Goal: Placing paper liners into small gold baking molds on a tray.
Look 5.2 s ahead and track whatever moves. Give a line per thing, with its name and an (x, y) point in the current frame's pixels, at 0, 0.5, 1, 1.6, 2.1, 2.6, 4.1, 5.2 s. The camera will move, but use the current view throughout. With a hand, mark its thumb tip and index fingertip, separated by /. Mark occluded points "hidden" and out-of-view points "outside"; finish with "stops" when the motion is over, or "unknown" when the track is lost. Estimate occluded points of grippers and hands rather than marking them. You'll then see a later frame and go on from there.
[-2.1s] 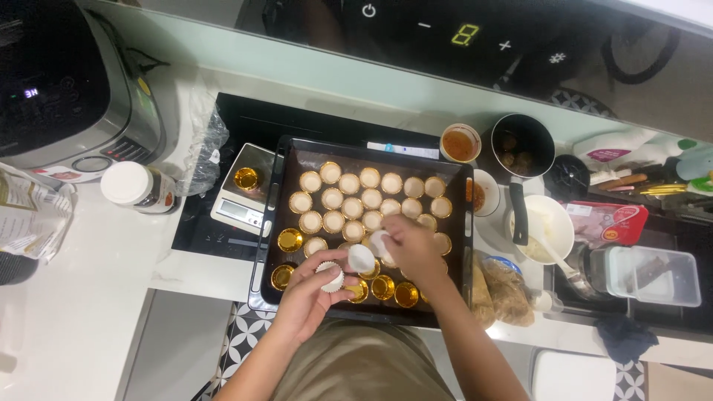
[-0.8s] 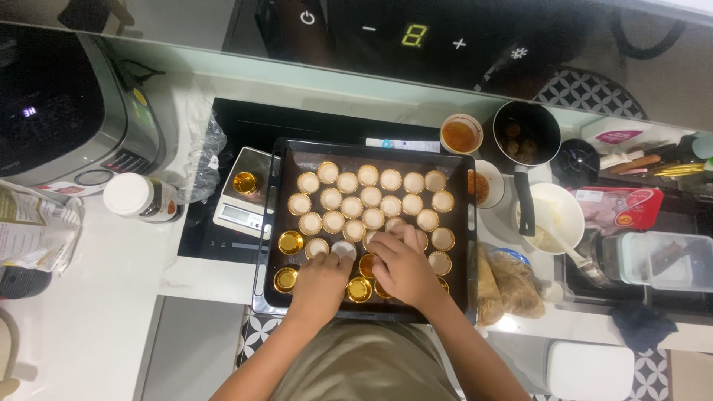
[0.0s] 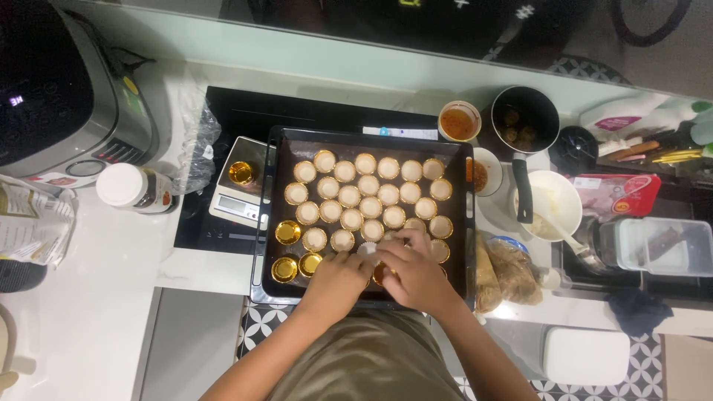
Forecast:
white paper liner stack: hidden (332, 275) (344, 271) (337, 268) (345, 262) (345, 267) (361, 262) (362, 262)
thin bunch of white paper liners: hidden hidden hidden hidden (281, 263) (276, 271) (327, 257) (337, 251)
left hand: (357, 279)/(362, 270) (319, 248)/(340, 254) (321, 263)/(339, 260) (333, 283)/(332, 254) (277, 259)/(276, 249) (271, 264)/(264, 264) (326, 252)/(318, 248) (340, 270)/(331, 267)
right hand: (389, 272)/(379, 255) (365, 281)/(362, 259) (345, 262)/(348, 255) (346, 261)/(341, 246) (350, 259)/(345, 251) (348, 262)/(342, 253) (353, 260)/(347, 253) (357, 260)/(352, 253)

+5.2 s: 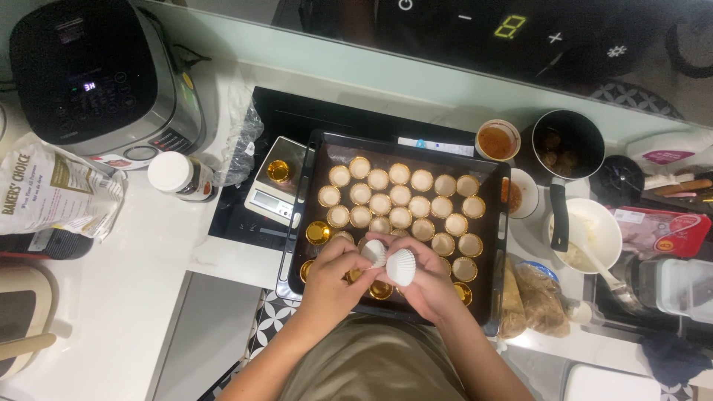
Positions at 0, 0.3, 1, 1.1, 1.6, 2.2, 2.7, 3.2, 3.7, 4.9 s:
white paper liner stack: (400, 266) (402, 260) (413, 258) (412, 258) (403, 263) (396, 270) (400, 266) (410, 269) stops
white paper liner: (372, 253) (369, 247) (316, 236) stops
white paper liner: hidden hidden hidden hidden hidden (371, 251) (375, 250) (377, 252) (327, 247) (307, 266)
thin bunch of white paper liners: (375, 253) (382, 249) (390, 248) (390, 249) (376, 254) (374, 251) (379, 251) (386, 262) (391, 251) (384, 255)
left hand: (377, 272)/(369, 268) (368, 268)/(362, 260) (326, 253)/(320, 238) (330, 253)/(321, 237) (369, 273)/(365, 252) (373, 273)/(368, 268) (371, 270)/(369, 262) (374, 271)/(371, 264) (326, 267)/(323, 258) (334, 291)/(319, 274)
right hand: (395, 264)/(391, 256) (398, 257)/(392, 248) (410, 252)/(402, 245) (408, 252)/(401, 245) (398, 257)/(393, 249) (391, 265)/(387, 257) (396, 262)/(390, 253) (402, 259)/(398, 258) (405, 254)/(401, 253) (407, 260)/(400, 257)

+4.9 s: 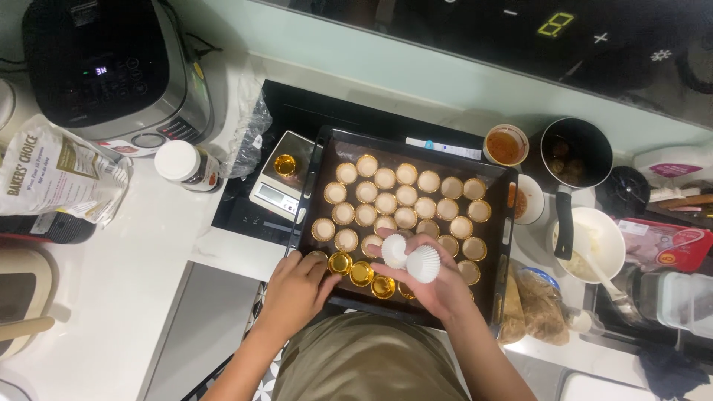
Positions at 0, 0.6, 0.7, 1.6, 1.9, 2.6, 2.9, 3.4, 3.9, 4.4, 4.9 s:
white paper liner stack: (423, 264) (409, 268) (408, 267) (406, 262) (407, 269) (450, 307) (446, 316) (444, 319) (437, 309) stops
thin bunch of white paper liners: (394, 251) (377, 253) (372, 252) (340, 259) (353, 254) (402, 283) (400, 283) (403, 288) (398, 282) stops
left hand: (341, 284)/(326, 267) (376, 273)/(373, 269) (375, 273)/(368, 268) (333, 279)/(338, 269) (355, 280)/(356, 268) (406, 293)/(399, 278) (412, 302)/(407, 286) (409, 301)/(405, 284) (396, 287)/(376, 281) (402, 294)/(389, 283) (399, 292)/(389, 280)
right hand: (417, 257)/(410, 254) (400, 260)/(396, 260) (399, 260)/(394, 258) (405, 256)/(399, 249) (404, 261)/(399, 253) (447, 295)/(434, 296) (433, 305)/(430, 302) (430, 311)/(429, 305) (427, 295)/(422, 296) (429, 300)/(422, 299) (435, 298)/(420, 297)

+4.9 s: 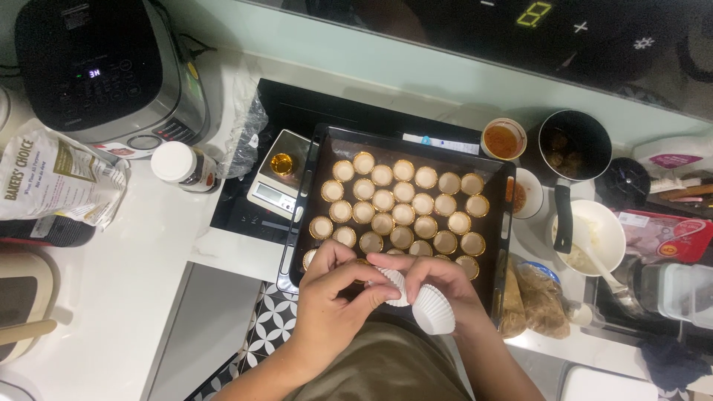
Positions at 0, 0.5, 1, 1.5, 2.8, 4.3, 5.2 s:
white paper liner stack: (432, 310) (433, 312) (409, 310) (402, 298) (397, 280) (428, 263) (434, 257)
white paper liner: hidden hidden hidden (378, 275) (368, 261) (339, 261) (370, 262)
thin bunch of white paper liners: (392, 285) (392, 286) (388, 271) (382, 275) (372, 261) (402, 246) (364, 270)
left hand: (394, 293)/(384, 281) (394, 293)/(383, 281) (385, 282)/(382, 275) (370, 277)/(365, 275) (374, 283)/(368, 275) (348, 291)/(342, 267) (357, 294)/(359, 278)
right hand: (430, 298)/(416, 297) (428, 298)/(416, 299) (402, 304)/(401, 296) (396, 290)/(395, 283) (390, 273)/(386, 268) (420, 252)/(416, 253) (437, 250)/(426, 245)

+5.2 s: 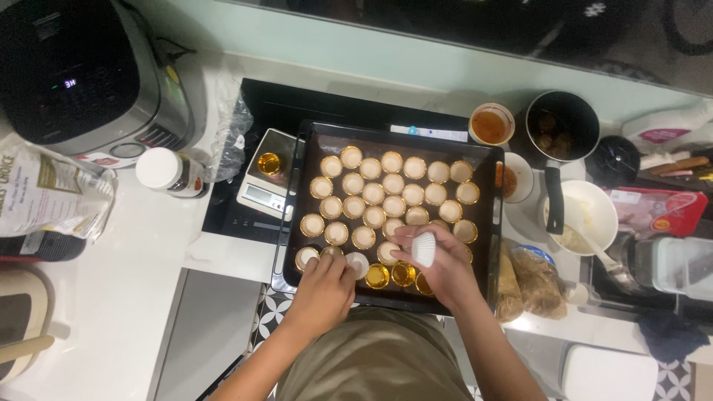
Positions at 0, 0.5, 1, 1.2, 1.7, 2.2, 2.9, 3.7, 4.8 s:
white paper liner stack: (423, 248) (401, 256) (389, 253) (396, 259) (415, 269) (408, 271) (404, 269) (409, 273) (409, 273)
white paper liner: hidden hidden hidden (384, 254) (381, 275) stops
left hand: (351, 289)/(352, 273) (374, 287)/(366, 269) (388, 265)/(374, 243) (380, 266)/(373, 244) (374, 269)/(369, 266) (387, 298)/(382, 275) (339, 243)/(341, 235) (330, 241)/(302, 254) unknown
right hand: (427, 242)/(416, 237) (408, 254)/(405, 248) (402, 251)/(402, 241) (402, 256)/(400, 246) (418, 262)/(416, 250) (412, 275)/(420, 257) (401, 300)/(404, 276) (541, 273)/(545, 267) (572, 300)/(581, 296)

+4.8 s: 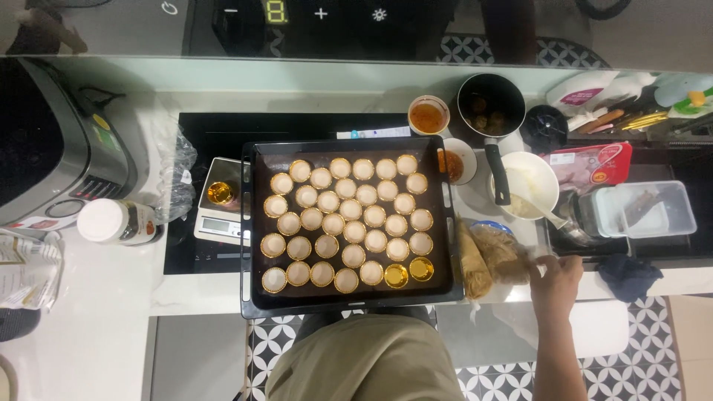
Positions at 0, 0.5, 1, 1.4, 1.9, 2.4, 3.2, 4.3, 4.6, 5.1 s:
small stack of white paper liners: (537, 263) (543, 270) (538, 270) (534, 270) (386, 253) (368, 269) (373, 286) (361, 291) (342, 278) (351, 289)
right hand: (530, 268)/(537, 263) (533, 267)/(542, 266) (536, 268)/(545, 270) (518, 251)/(528, 258) (408, 269)/(412, 261) (390, 283)/(392, 271) (392, 302)/(396, 291) (389, 303)/(394, 293) (399, 291)/(401, 286) (391, 301)/(392, 292)

